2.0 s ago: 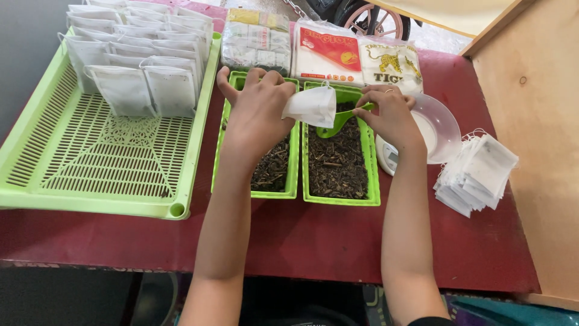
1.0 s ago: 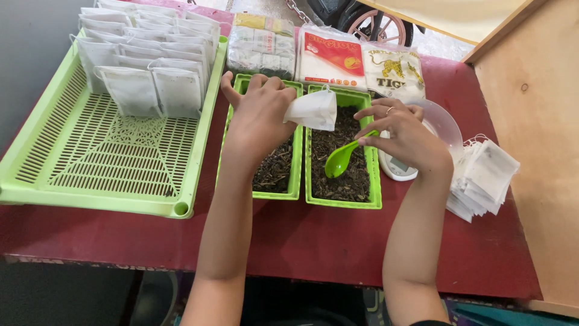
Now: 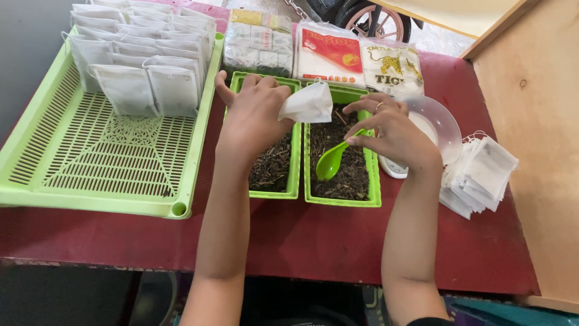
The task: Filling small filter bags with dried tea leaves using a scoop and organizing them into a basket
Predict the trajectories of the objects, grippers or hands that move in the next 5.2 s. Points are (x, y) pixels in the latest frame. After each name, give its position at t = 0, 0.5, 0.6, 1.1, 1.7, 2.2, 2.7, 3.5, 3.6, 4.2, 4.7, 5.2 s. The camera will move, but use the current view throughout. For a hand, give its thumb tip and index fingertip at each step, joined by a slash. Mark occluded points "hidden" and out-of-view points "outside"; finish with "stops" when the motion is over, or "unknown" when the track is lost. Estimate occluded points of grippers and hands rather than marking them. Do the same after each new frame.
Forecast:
green plastic scoop: (338, 152) (352, 111) (357, 133) (364, 167) (352, 145) (368, 149) (348, 128) (335, 156) (331, 153) (355, 105) (347, 118) (353, 133)
left hand: (285, 119)/(285, 106) (283, 118)/(282, 106) (284, 118)/(282, 106) (290, 120)/(284, 112) stops
right hand: (348, 144)/(348, 142) (364, 109)/(368, 106) (374, 128)/(375, 125) (369, 157)/(367, 157) (357, 142)/(358, 138) (378, 143)/(377, 139) (355, 126)/(357, 121) (334, 148)/(339, 148) (328, 145)/(333, 143) (363, 106)/(367, 102) (354, 119)/(357, 114) (359, 124)/(363, 127)

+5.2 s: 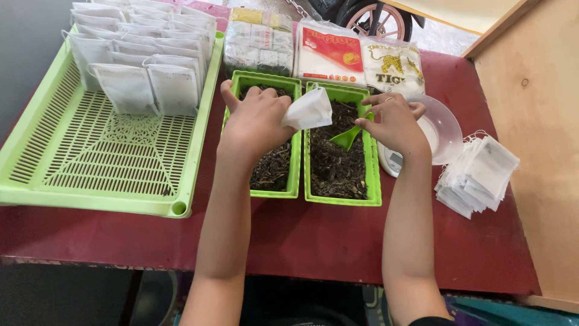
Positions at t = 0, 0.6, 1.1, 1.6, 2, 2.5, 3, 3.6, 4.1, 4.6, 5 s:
white drawstring filter bag: (309, 110) (309, 111) (303, 111) (321, 115) (322, 112) (317, 105) (319, 99) (324, 98) (340, 95) (349, 96) (348, 103)
green plastic scoop: (354, 132) (374, 114) (380, 100) (376, 102) (375, 101) (386, 87) (395, 76) (356, 136) (357, 142) stops
left hand: (288, 127)/(283, 115) (288, 127)/(282, 116) (278, 122)/(274, 117) (304, 136)/(295, 121) (314, 135)/(300, 125) (312, 127)/(294, 118) (314, 124)/(299, 121) (314, 123)/(302, 106) (332, 127)/(316, 107) (326, 103)/(324, 96) (327, 93)/(329, 89)
right hand: (359, 123)/(363, 126) (386, 104)/(388, 107) (408, 87)/(409, 90) (389, 94)/(392, 97) (390, 97)/(389, 94) (407, 93)/(405, 85) (423, 78)/(424, 80) (372, 126)/(376, 122) (340, 109)/(342, 101) (373, 91)/(381, 99) (353, 106)/(354, 90)

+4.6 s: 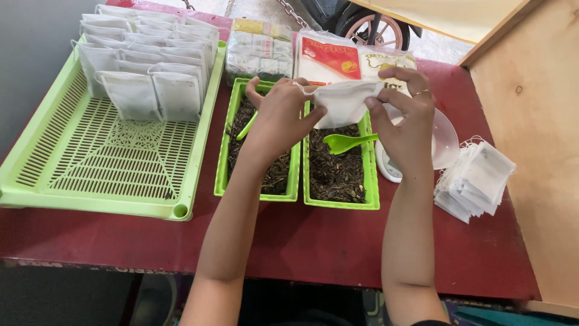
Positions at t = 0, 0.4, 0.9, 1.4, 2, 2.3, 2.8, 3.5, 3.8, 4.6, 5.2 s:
white drawstring filter bag: (345, 102) (344, 109) (349, 109) (349, 79) (349, 78) (352, 80) (350, 105) (344, 128) (340, 126) (334, 130) (351, 119)
left hand: (323, 109)/(321, 103) (324, 100)/(325, 96) (336, 111)/(331, 94) (336, 112)/(332, 105) (336, 117)/(334, 112) (327, 115)/(328, 112) (334, 107)/(335, 102) (339, 110)/(339, 103) (331, 107)/(333, 100) (339, 117)/(337, 98) (351, 123)/(354, 111)
right hand: (367, 98)/(376, 106) (348, 112)/(350, 97) (366, 101)/(358, 105) (357, 105)/(348, 113) (342, 122)/(341, 114) (352, 117)/(352, 104) (346, 114)/(351, 106) (353, 113)/(351, 106) (370, 105)/(348, 99) (349, 116)/(353, 110) (351, 110)/(353, 102)

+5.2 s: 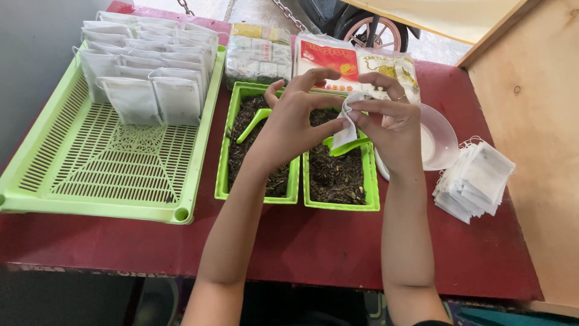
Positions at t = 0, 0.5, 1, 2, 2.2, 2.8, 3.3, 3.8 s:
white drawstring filter bag: (349, 120) (341, 115) (333, 122) (318, 111) (319, 111) (321, 112) stops
green plastic scoop: (353, 145) (353, 145) (353, 145) (351, 144) (351, 143) (353, 112) (340, 132) (343, 136)
left hand: (349, 125)/(352, 112) (330, 103)/(324, 105) (332, 106)/(327, 110) (300, 139)/(287, 122) (301, 137)/(288, 121) (306, 139)/(291, 122) stops
right hand: (349, 112)/(351, 104) (368, 101)/(370, 101) (354, 107)/(355, 102) (372, 134)/(373, 123) (369, 140)/(372, 136) (353, 115)/(354, 110) (353, 129)/(350, 125) (350, 131)/(351, 127)

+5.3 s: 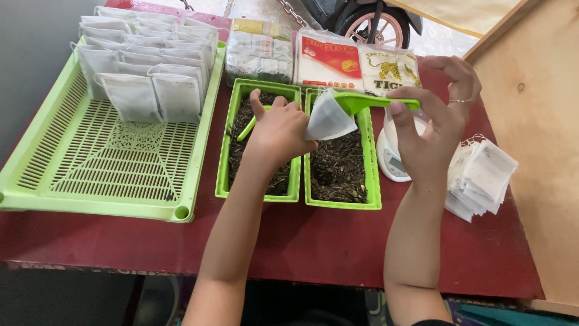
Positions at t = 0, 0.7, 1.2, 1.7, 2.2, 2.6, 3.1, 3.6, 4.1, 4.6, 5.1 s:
white drawstring filter bag: (328, 119) (317, 109) (318, 110) (333, 111) (343, 110) (346, 90) (361, 83) (354, 92) (368, 81) (352, 90) (347, 88)
green plastic scoop: (372, 101) (375, 98) (350, 134) (345, 138) stops
left hand: (312, 146)/(300, 138) (303, 132)/(288, 124) (303, 133)/(289, 124) (323, 141)/(305, 126) (332, 143)/(323, 119) (337, 127)/(324, 114) (333, 117)/(332, 108) (343, 124)/(337, 104) (332, 116)/(335, 117) (340, 129)/(334, 116) (335, 128)/(329, 115)
right hand: (395, 98)/(388, 97) (396, 87)/(402, 93) (364, 120)/(368, 118) (332, 129)/(332, 118) (353, 117)/(356, 113) (344, 115)/(344, 102) (348, 113)/(352, 105) (341, 124)/(347, 119) (351, 114)/(354, 111) (342, 125)/(344, 118) (342, 120)/(343, 112)

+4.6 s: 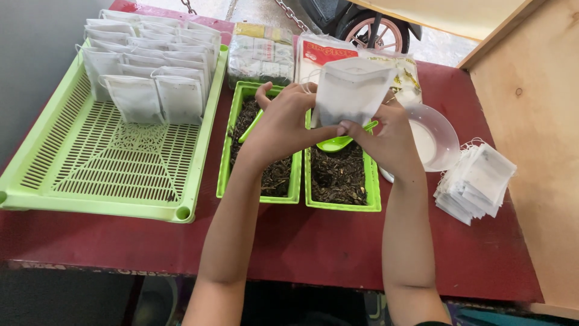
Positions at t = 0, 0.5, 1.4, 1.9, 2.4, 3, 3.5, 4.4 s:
white drawstring filter bag: (352, 92) (347, 90) (358, 90) (353, 93) (350, 97) (350, 95) (357, 94) (348, 109)
left hand: (340, 130)/(334, 118) (335, 130)/(329, 117) (341, 108)/(339, 107) (336, 108)/(334, 111) (336, 120)/(332, 105) (341, 113)/(338, 103) (345, 137)/(341, 123) (341, 131)/(331, 129)
right hand: (342, 127)/(344, 121) (342, 123)/(343, 114) (348, 111)/(349, 108) (347, 114)/(349, 114) (349, 117)/(349, 112) (347, 112)/(347, 107) (354, 109)/(348, 101) (350, 103)/(346, 97)

